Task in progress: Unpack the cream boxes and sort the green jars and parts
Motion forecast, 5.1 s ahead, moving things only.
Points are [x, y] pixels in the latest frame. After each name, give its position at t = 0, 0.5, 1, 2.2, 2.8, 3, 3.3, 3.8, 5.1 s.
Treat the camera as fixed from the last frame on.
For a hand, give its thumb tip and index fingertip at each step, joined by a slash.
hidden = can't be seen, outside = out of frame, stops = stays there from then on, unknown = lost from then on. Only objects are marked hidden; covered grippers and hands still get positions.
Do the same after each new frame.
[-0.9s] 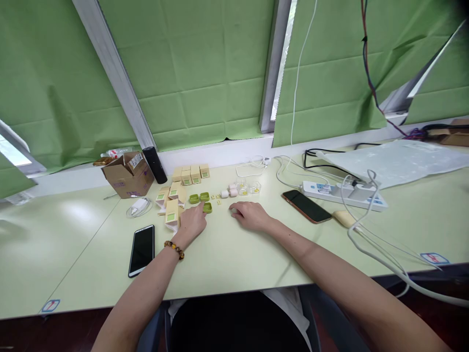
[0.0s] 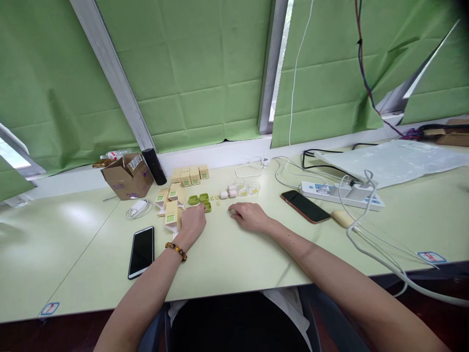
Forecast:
beige cream box with green label: [204, 172] [204, 172] [204, 172] [204, 172] [210, 177] [212, 177] [214, 175] [220, 219] [222, 216]
left hand: [202, 210]/[203, 212] [194, 198]/[194, 197] [185, 183]/[186, 183] [203, 178]/[204, 170] [209, 179]/[208, 167] [211, 181]/[211, 170] [213, 178]/[210, 167] [219, 227]/[218, 211] [206, 232]/[212, 219]
right hand: [235, 215]/[231, 212] [234, 215]/[231, 212] [234, 215]/[231, 212] [234, 214]/[231, 213] [233, 214]/[230, 212] [233, 214]/[230, 213] [234, 214]/[231, 213] [230, 231]/[239, 227] [235, 216]/[229, 210]

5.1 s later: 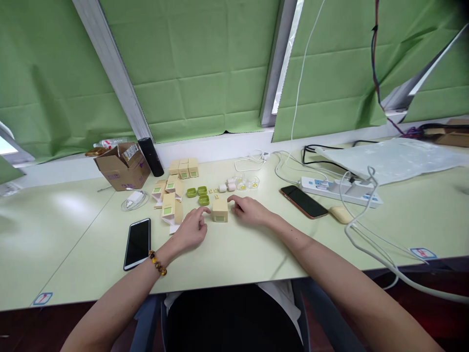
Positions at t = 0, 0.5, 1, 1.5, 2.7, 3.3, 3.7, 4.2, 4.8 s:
beige cream box with green label: [220, 209] [221, 209] [221, 216] [212, 213] [215, 213] [215, 214] [217, 214] [215, 211] [214, 199]
left hand: [204, 225]/[210, 212] [204, 220]/[208, 210] [216, 227]/[215, 204] [202, 220]/[207, 206] [203, 221]/[211, 210] [211, 223]/[209, 208] [211, 225]/[215, 208] [209, 221]/[215, 203] [207, 205]/[219, 192]
right hand: [233, 210]/[228, 204] [227, 221]/[223, 203] [226, 222]/[216, 207] [227, 213]/[220, 197] [224, 222]/[216, 195] [229, 207]/[226, 190] [232, 204]/[224, 198] [224, 208]/[219, 207] [222, 198]/[222, 200]

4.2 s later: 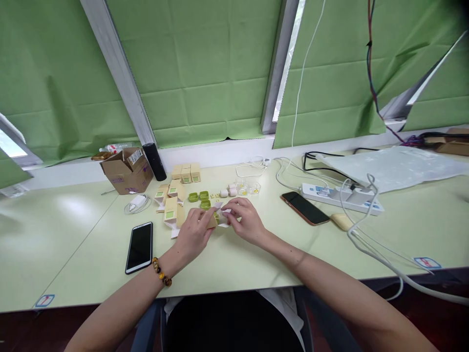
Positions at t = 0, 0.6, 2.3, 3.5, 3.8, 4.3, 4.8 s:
beige cream box with green label: [217, 216] [215, 204] [219, 198] stops
left hand: [210, 225]/[217, 207] [209, 210]/[221, 197] [207, 203]/[210, 199] [215, 213]/[206, 197] [216, 215]/[206, 199] [218, 217]/[209, 200] [208, 212]/[212, 201]
right hand: [225, 213]/[221, 212] [223, 202]/[224, 205] [227, 205]/[215, 203] [222, 205]/[222, 201] [220, 208]/[222, 201] [226, 200]/[224, 200] [227, 197]/[225, 203]

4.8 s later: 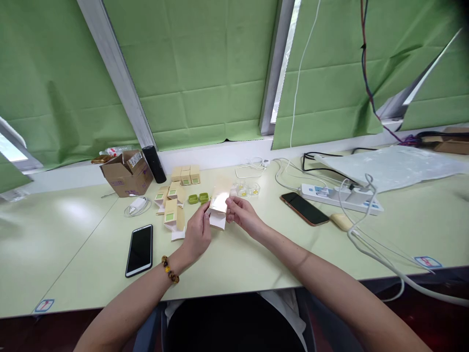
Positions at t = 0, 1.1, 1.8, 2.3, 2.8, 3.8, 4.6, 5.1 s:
beige cream box with green label: [219, 199] [222, 202] [222, 208] [199, 207] [189, 219] [146, 220] [157, 222] [158, 220]
left hand: [208, 214]/[212, 202] [215, 216]/[217, 203] [212, 210]/[215, 208] [199, 203]/[203, 208] [198, 203]/[201, 213] [140, 215]/[136, 217] [153, 220]/[150, 214] [148, 211]/[147, 207]
right hand: [226, 199]/[225, 204] [225, 200]/[221, 203] [222, 207]/[221, 205] [234, 196]/[225, 206] [229, 201]/[221, 211] [228, 202]/[221, 211] [226, 205]/[220, 214] [229, 199]/[225, 204]

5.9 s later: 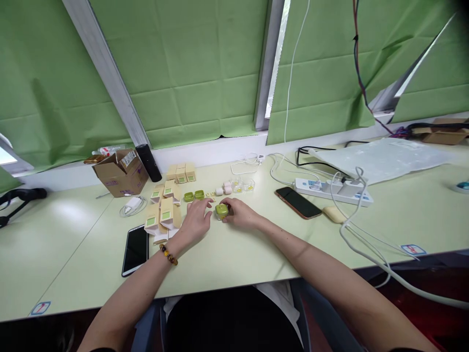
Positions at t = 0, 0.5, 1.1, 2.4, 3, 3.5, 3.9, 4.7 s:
green-lidded jar with white inner pot: [221, 210] [217, 212] [215, 214] stops
clear outer jar shell: [221, 215] [218, 216] [220, 216] [235, 190] [230, 210] [237, 182] [251, 162] [247, 182]
left hand: [210, 213]/[215, 203] [218, 217]/[216, 204] [212, 208]/[214, 210] [213, 210]/[210, 214] stops
right hand: [224, 221]/[221, 208] [219, 215]/[217, 206] [217, 224]/[217, 211] [234, 199]/[235, 199] [233, 213]/[231, 217] [244, 185]/[246, 190] [252, 162]/[254, 167] [251, 179]/[248, 180]

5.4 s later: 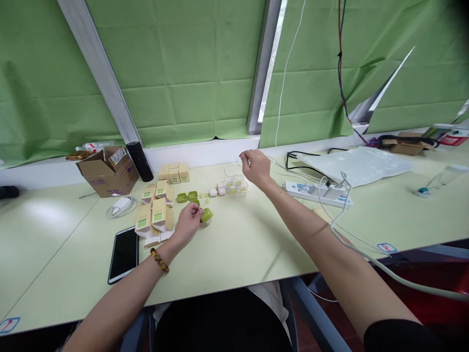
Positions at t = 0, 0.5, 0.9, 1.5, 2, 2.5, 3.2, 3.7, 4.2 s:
green-lidded jar with white inner pot: [207, 215] [199, 204] [206, 202] [206, 205] [206, 204] [205, 206] [205, 203] [205, 206] [207, 208]
left hand: [206, 209]/[201, 214] [195, 199]/[192, 202] [201, 203]/[198, 202] [206, 208]/[204, 199] [204, 206]/[203, 198] [204, 203]/[203, 200] [204, 206]/[202, 198] [203, 211]/[210, 199] [208, 215]/[210, 202]
right hand: [243, 160]/[240, 163] [201, 207]/[206, 199] [208, 208]/[209, 199] [212, 210]/[205, 203] [211, 209]/[207, 199] [209, 214]/[204, 200] [208, 211]/[205, 200] [209, 210]/[204, 199] [211, 208]/[202, 202]

